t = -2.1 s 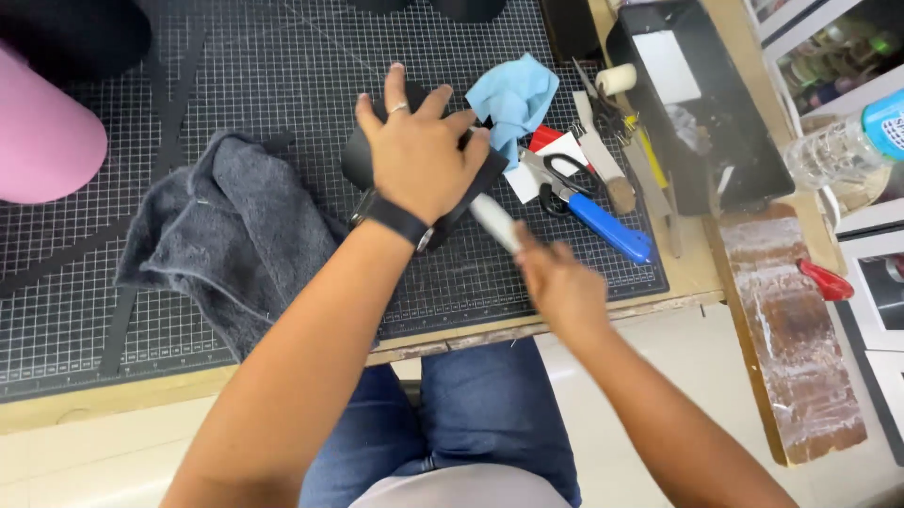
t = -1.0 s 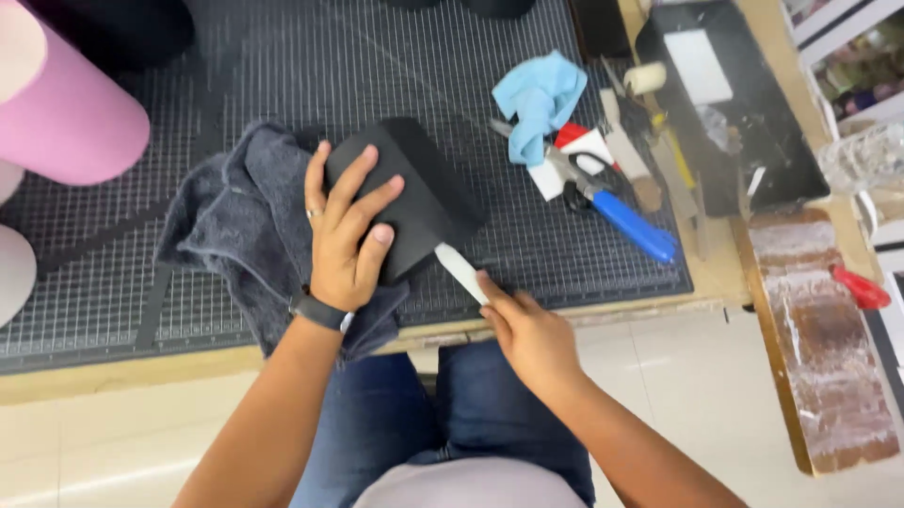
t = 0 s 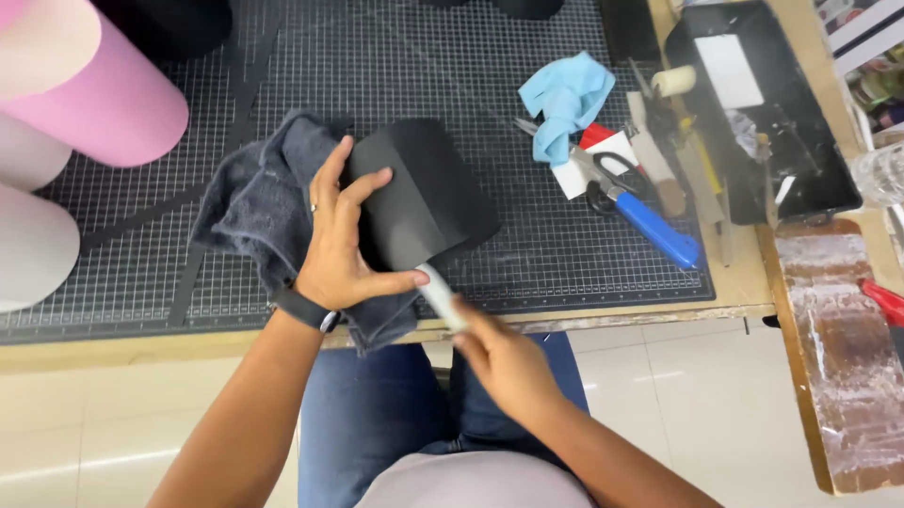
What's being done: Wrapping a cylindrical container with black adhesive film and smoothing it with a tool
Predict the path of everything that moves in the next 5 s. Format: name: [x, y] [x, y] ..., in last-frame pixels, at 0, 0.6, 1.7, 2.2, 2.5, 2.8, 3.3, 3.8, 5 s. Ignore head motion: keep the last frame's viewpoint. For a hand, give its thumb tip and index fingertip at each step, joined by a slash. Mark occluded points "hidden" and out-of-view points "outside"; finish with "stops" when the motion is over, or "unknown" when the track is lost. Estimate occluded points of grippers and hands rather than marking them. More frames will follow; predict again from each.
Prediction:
black cylindrical container: [420, 195] [421, 197] [288, 202] [294, 215] [306, 213] [315, 222] [315, 205] [304, 199] [320, 214]
white bone folder: [442, 299] [429, 322] [466, 212] [487, 180] [447, 240] [482, 190] [441, 251] [484, 192] [456, 245]
dark gray towel: [271, 214] [271, 214] [357, 305] [375, 295] [366, 315] [393, 295] [354, 321] [369, 287] [380, 287]
left hand: [427, 279]/[385, 173] [427, 282]/[362, 153] [366, 272]/[183, 222] [362, 287]/[187, 229] [371, 274]/[203, 223] [376, 292]/[203, 222] [372, 277]/[210, 235] [367, 304]/[185, 244] [363, 280]/[221, 191]
right hand: [460, 339]/[457, 298] [443, 355]/[433, 312] [378, 247]/[424, 245] [400, 213]/[445, 215] [379, 262]/[417, 268] [414, 229]/[460, 230] [376, 258]/[400, 269] [400, 222]/[443, 231] [401, 264]/[414, 258]

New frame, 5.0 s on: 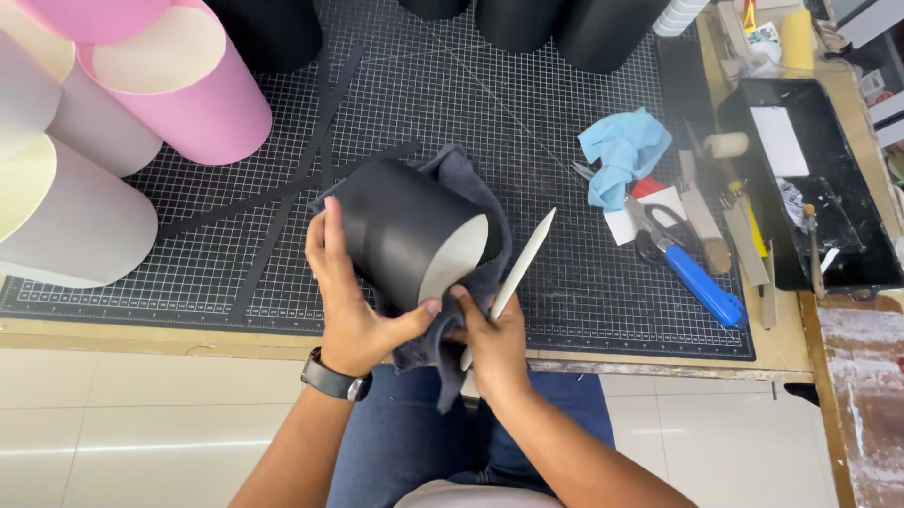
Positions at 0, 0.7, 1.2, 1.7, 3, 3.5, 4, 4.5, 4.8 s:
black cylindrical container: [410, 236] [413, 224] [409, 225] [392, 199] [568, 224] stops
white bone folder: [514, 277] [515, 269] [544, 221] [559, 274] [571, 316] [586, 309] [561, 321] [544, 328] [569, 314]
dark gray towel: [449, 310] [458, 303] [479, 276] [467, 283] [413, 213] stops
left hand: [438, 302]/[327, 204] [448, 285]/[319, 197] [437, 282]/[311, 184] [414, 248]/[270, 156] [567, 307]/[574, 189] [562, 309]/[565, 192] [562, 310]/[556, 194] [550, 318]/[549, 199] [549, 316]/[548, 197]
right hand: [459, 289]/[471, 284] [463, 285]/[471, 283] [490, 232]/[521, 247] [509, 281]/[518, 268] [595, 360]/[592, 319] [602, 347]/[604, 311] [582, 369]/[580, 326] [558, 367]/[551, 338] [586, 352]/[581, 323]

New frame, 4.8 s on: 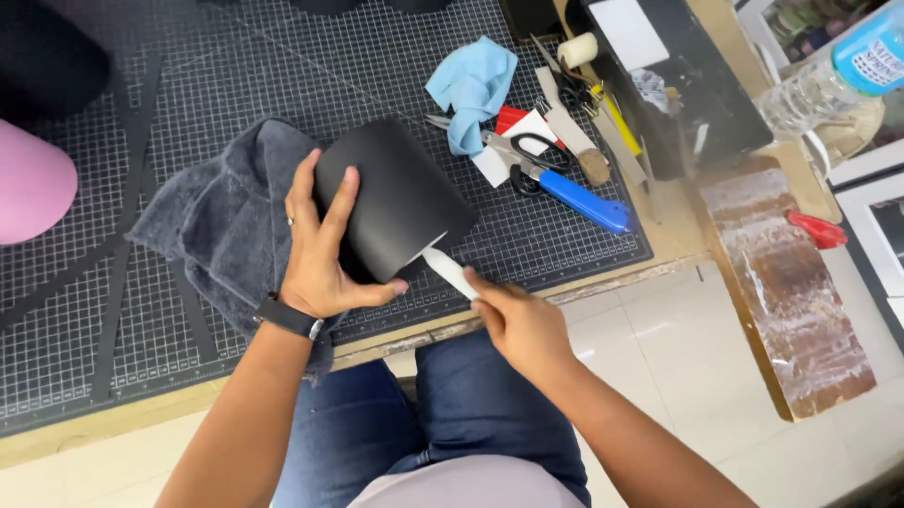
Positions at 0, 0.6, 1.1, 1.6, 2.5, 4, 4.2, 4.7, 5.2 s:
black cylindrical container: [394, 198] [398, 196] [420, 184] [426, 175] [420, 175] [438, 165] stops
white bone folder: [452, 275] [433, 290] [479, 262] [471, 269] [471, 264] [503, 243] [490, 260] [497, 244] [494, 253]
left hand: [411, 289]/[353, 169] [414, 285]/[360, 165] [443, 266]/[405, 139] [453, 256]/[415, 127] [441, 261]/[405, 130] [468, 247]/[438, 115] stops
right hand: [477, 308]/[467, 280] [466, 324]/[450, 297] [502, 294]/[492, 266] [496, 300]/[480, 273] [495, 299]/[495, 289] [528, 280]/[520, 244] [512, 292]/[507, 269] [517, 278]/[513, 252] [516, 287]/[506, 261]

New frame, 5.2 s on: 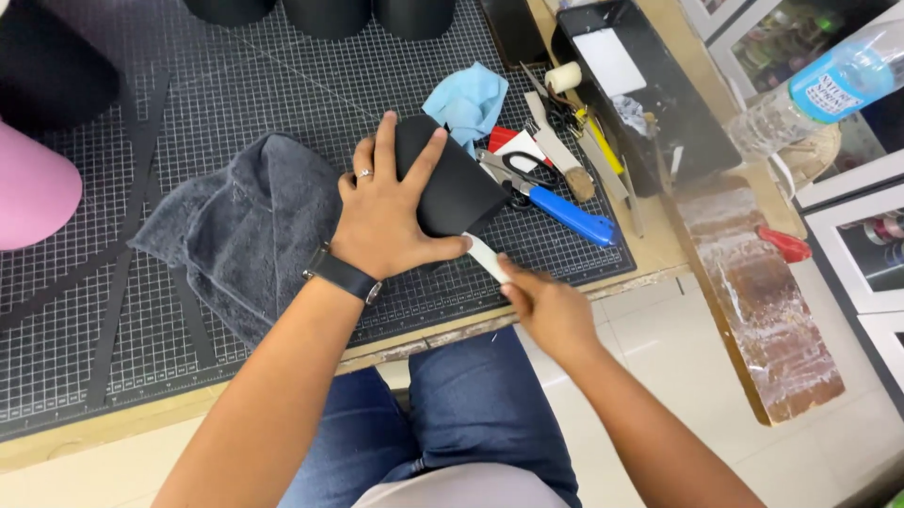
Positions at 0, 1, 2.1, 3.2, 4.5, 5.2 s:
black cylindrical container: [438, 176] [440, 183] [436, 193] [440, 193] stops
white bone folder: [487, 261] [471, 277] [485, 268] [492, 264] [483, 276] [473, 279]
left hand: [469, 249]/[440, 132] [462, 254]/[438, 137] [498, 237]/[457, 142] [513, 225]/[464, 134] [520, 217]/[471, 138] [494, 244]/[450, 147]
right hand: [508, 293]/[499, 269] [496, 309]/[482, 283] [505, 300]/[505, 292] [516, 298]/[510, 278] [506, 308]/[491, 274] [494, 312]/[482, 282]

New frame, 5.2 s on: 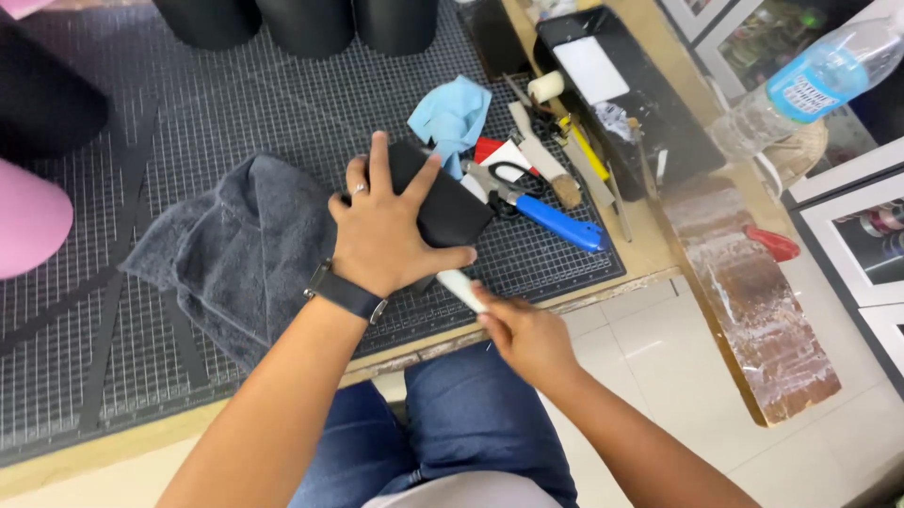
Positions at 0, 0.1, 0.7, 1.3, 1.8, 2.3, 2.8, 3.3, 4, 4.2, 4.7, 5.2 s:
black cylindrical container: [425, 212] [424, 205] [423, 207] [419, 213] [432, 206] [412, 221] [412, 221] [412, 218] [420, 205] [423, 205] [423, 206] [411, 237]
white bone folder: [462, 291] [466, 286] [479, 279] [494, 267] [488, 271] [477, 279] [476, 283] [469, 303] [471, 279] [464, 285] [456, 293] [456, 292]
left hand: [477, 257]/[431, 162] [473, 256]/[438, 157] [480, 249]/[438, 160] [487, 222]/[448, 162] [466, 286]/[375, 163] [438, 301]/[394, 180] [438, 290]/[391, 174] [438, 289]/[393, 173] [487, 235]/[440, 154] [501, 225]/[450, 152] [502, 219]/[448, 150] [479, 256]/[436, 134]
right hand: [483, 322]/[471, 293] [492, 316]/[477, 282] [496, 310]/[495, 295] [513, 291]/[507, 271] [507, 296]/[498, 266] [496, 306]/[496, 297] [498, 313]/[501, 304] [494, 334]/[485, 306] [492, 309]/[490, 296] [486, 315]/[473, 289] [476, 322]/[469, 301] [480, 318]/[468, 285]

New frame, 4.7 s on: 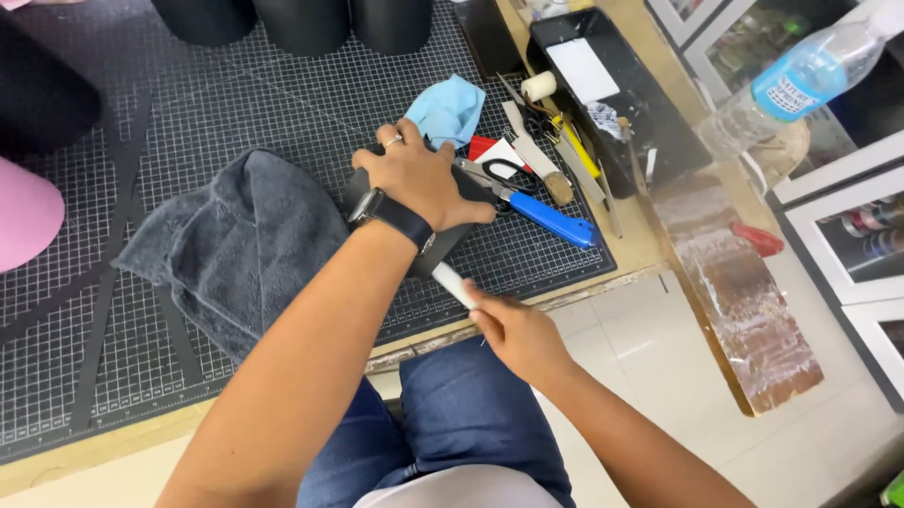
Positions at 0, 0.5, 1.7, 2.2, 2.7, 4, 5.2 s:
black cylindrical container: [422, 202] [411, 231] [414, 267] [408, 262] [408, 262] [412, 261] [417, 266]
white bone folder: [455, 286] [455, 286] [507, 271] stops
small brown rubber block: [558, 189] [558, 189] [556, 180] [434, 200] [469, 153] [440, 193] [467, 208]
left hand: [500, 214]/[446, 147] [478, 249]/[436, 130] [372, 203]/[386, 201] [478, 303]/[391, 192] [474, 309]/[387, 192] [475, 308]/[394, 191] [468, 319]/[396, 196]
right hand: [474, 316]/[467, 297] [478, 313]/[466, 281] [549, 185]/[565, 164] [434, 227]/[424, 187] [460, 164]/[459, 131] [440, 210]/[427, 186] [462, 220]/[456, 195]

